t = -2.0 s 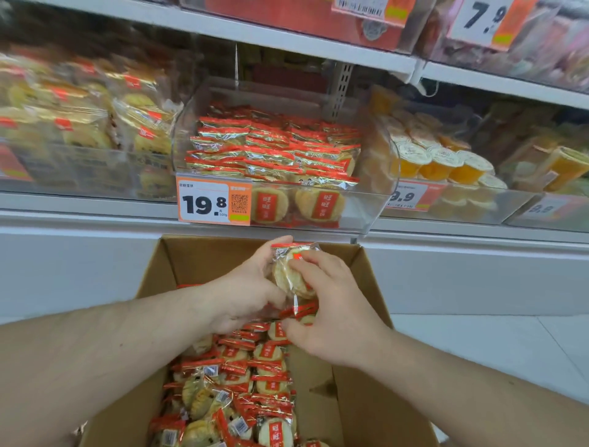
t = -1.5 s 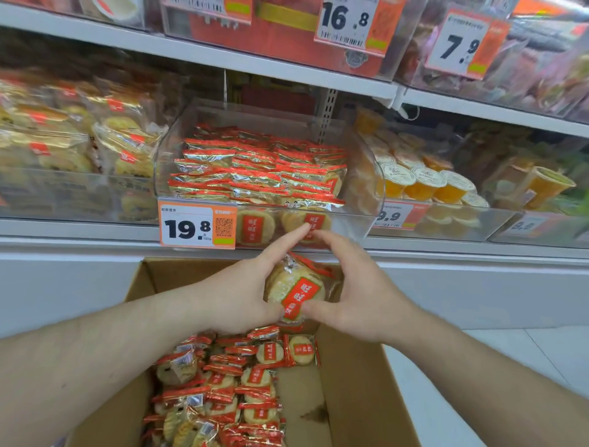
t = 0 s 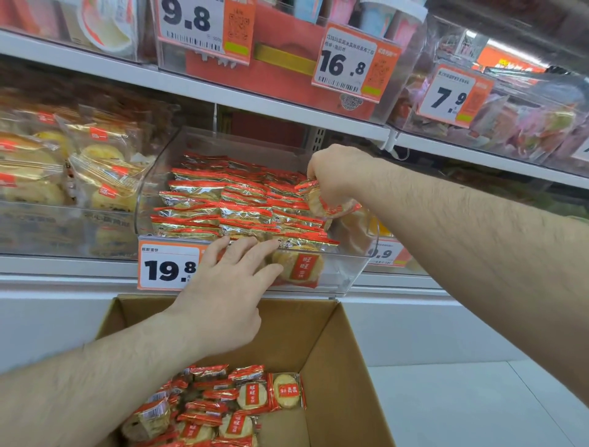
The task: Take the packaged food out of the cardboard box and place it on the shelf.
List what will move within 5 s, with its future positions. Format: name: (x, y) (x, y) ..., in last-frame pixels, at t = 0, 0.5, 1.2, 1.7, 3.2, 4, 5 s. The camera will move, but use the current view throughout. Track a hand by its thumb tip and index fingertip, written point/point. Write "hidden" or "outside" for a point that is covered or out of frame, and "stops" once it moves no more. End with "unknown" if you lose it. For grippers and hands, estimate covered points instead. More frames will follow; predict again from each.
red-trimmed rice cracker packet: (252, 395) (252, 395) (252, 395) (252, 395) (251, 396) (233, 376) (206, 386)
right hand: (330, 196)/(324, 190) (332, 211)/(321, 196) (331, 220)/(326, 211) (320, 196)/(318, 218) (260, 403)/(265, 408) (229, 413)/(241, 400) (279, 387)/(280, 392)

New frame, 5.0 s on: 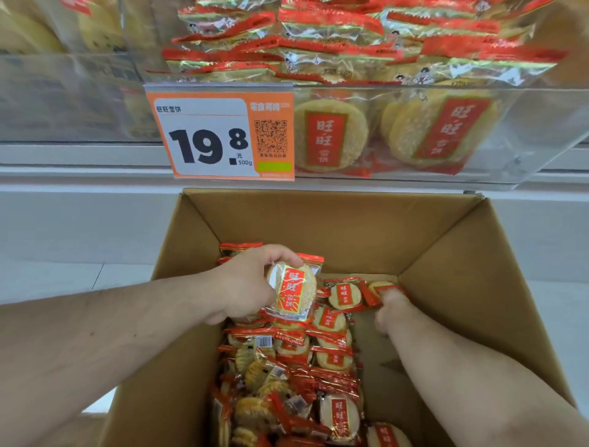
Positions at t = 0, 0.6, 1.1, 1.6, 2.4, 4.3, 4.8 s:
red-trimmed rice cracker packet: (292, 288) (323, 279) hidden hidden hidden hidden hidden
red-trimmed rice cracker packet: (379, 291) (418, 249) (432, 241) (518, 248) outside hidden hidden
red-trimmed rice cracker packet: (387, 437) (387, 437) (387, 437) (387, 437) (387, 437) (387, 437) (362, 372)
left hand: (267, 296)/(303, 267) (298, 295)/(338, 196) (394, 301)/(404, 188) (464, 268)/outside (471, 77)/(484, 20) (365, 335)/(396, 300) unknown
right hand: (373, 289)/(374, 294) (406, 271)/(408, 271) (417, 275)/(442, 260) (457, 300)/(447, 188) outside (390, 330)/(402, 336) unknown

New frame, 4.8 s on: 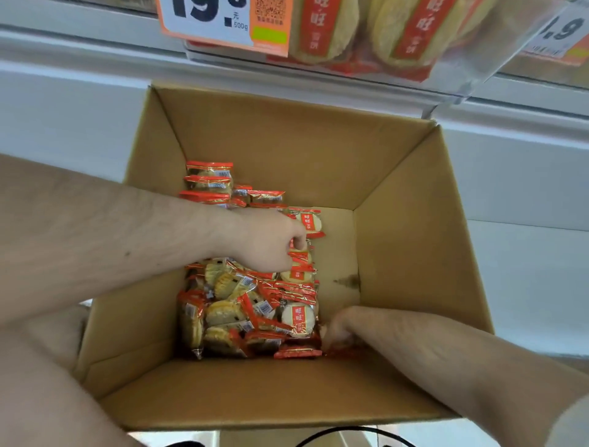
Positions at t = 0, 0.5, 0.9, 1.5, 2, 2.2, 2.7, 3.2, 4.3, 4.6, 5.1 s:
red-trimmed rice cracker packet: (324, 275) (303, 212) (262, 208) (261, 200) (339, 146) hidden hidden hidden hidden hidden hidden
red-trimmed rice cracker packet: (308, 222) (308, 220) (307, 219) (316, 217) (410, 140) (396, 108) (399, 94) (579, 8) outside outside outside

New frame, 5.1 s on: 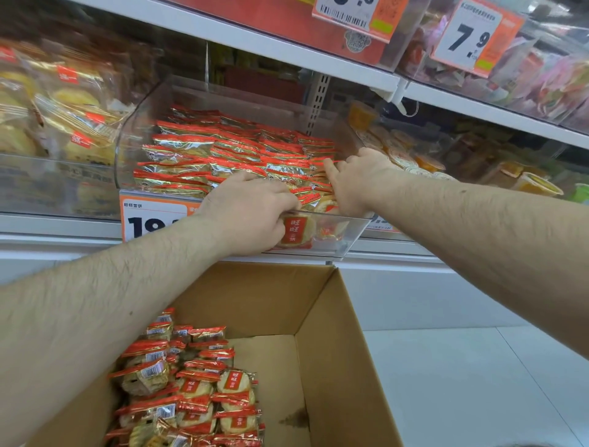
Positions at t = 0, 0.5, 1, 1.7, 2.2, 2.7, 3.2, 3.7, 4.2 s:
red-trimmed rice cracker packet: (234, 381) (234, 381) (234, 381) (233, 381) (266, 318) (218, 327) (198, 337) (200, 331) (266, 339)
red-trimmed rice cracker packet: hidden hidden (231, 416) (231, 416) (231, 416) (231, 416) (236, 395) (261, 366) (281, 316)
left hand: (286, 210)/(301, 199) (287, 214)/(306, 195) (231, 328)/(250, 312) (203, 352)/(211, 343) (241, 316)/(240, 326) (214, 344)/(212, 322) (197, 341)/(182, 323) (197, 340)/(183, 292) (249, 306)/(261, 267)
right hand: (322, 208)/(326, 153) (318, 227)/(333, 150) (262, 306)/(262, 305) (240, 389)/(241, 388) (280, 352)/(286, 345) (272, 368)/(263, 362) (236, 412)/(243, 401) (286, 363)/(281, 363) (305, 338)/(311, 341)

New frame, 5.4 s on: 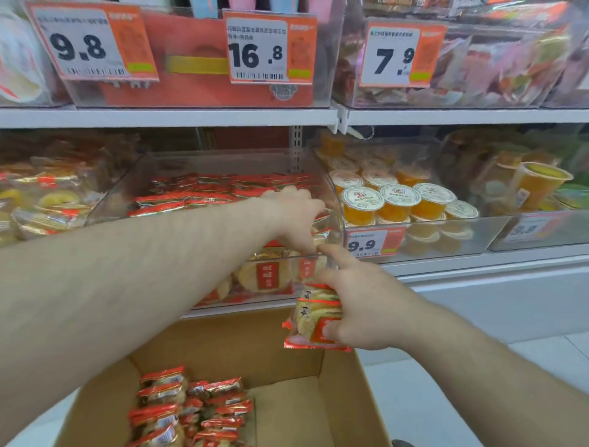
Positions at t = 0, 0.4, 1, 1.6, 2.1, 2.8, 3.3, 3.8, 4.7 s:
red-trimmed rice cracker packet: (318, 318) (313, 310) (314, 314) (317, 322) (346, 196) (310, 225) (300, 252) (293, 261) (301, 268)
right hand: (321, 328)/(306, 287) (313, 316)/(302, 280) (315, 317)/(307, 289) (312, 332)/(303, 291) (343, 218)/(346, 188) (313, 238)/(305, 213) (306, 248)/(297, 235) (298, 271)/(297, 252) (294, 276)/(309, 271)

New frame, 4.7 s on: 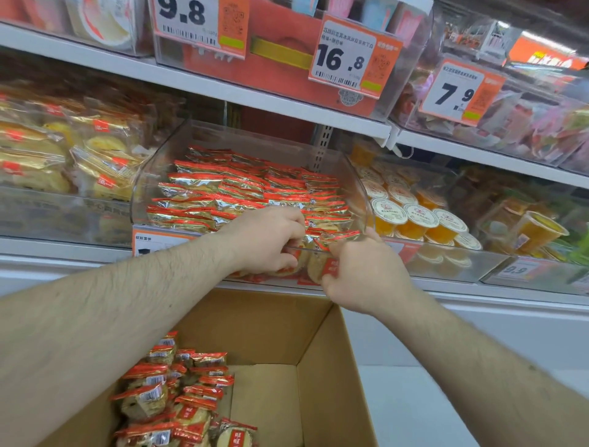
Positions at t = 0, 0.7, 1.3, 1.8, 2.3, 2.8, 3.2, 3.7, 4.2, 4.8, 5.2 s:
red-trimmed rice cracker packet: hidden hidden (195, 398) (213, 378) (200, 376) (171, 367) (166, 369) (168, 360) hidden hidden hidden
red-trimmed rice cracker packet: (236, 438) (236, 438) (236, 438) (236, 438) (236, 438) (230, 443) outside (229, 361) (218, 288) (240, 155) (218, 128)
left hand: (300, 260)/(290, 252) (277, 255)/(287, 246) (214, 342)/(239, 320) (172, 357)/(184, 350) (188, 350)/(179, 339) (168, 379)/(194, 343) (154, 380)/(191, 344) (195, 325)/(208, 325) (216, 286)/(229, 243) (159, 182)/(151, 152) (138, 189)/(150, 161)
right hand: (325, 266)/(337, 265) (311, 260)/(332, 262) (245, 329)/(241, 327) (226, 387)/(223, 377) (221, 383)/(216, 374) outside/(233, 420) outside (220, 405)/(234, 335) (222, 306)/(263, 256) (239, 156)/(245, 162) (214, 128)/(228, 118)

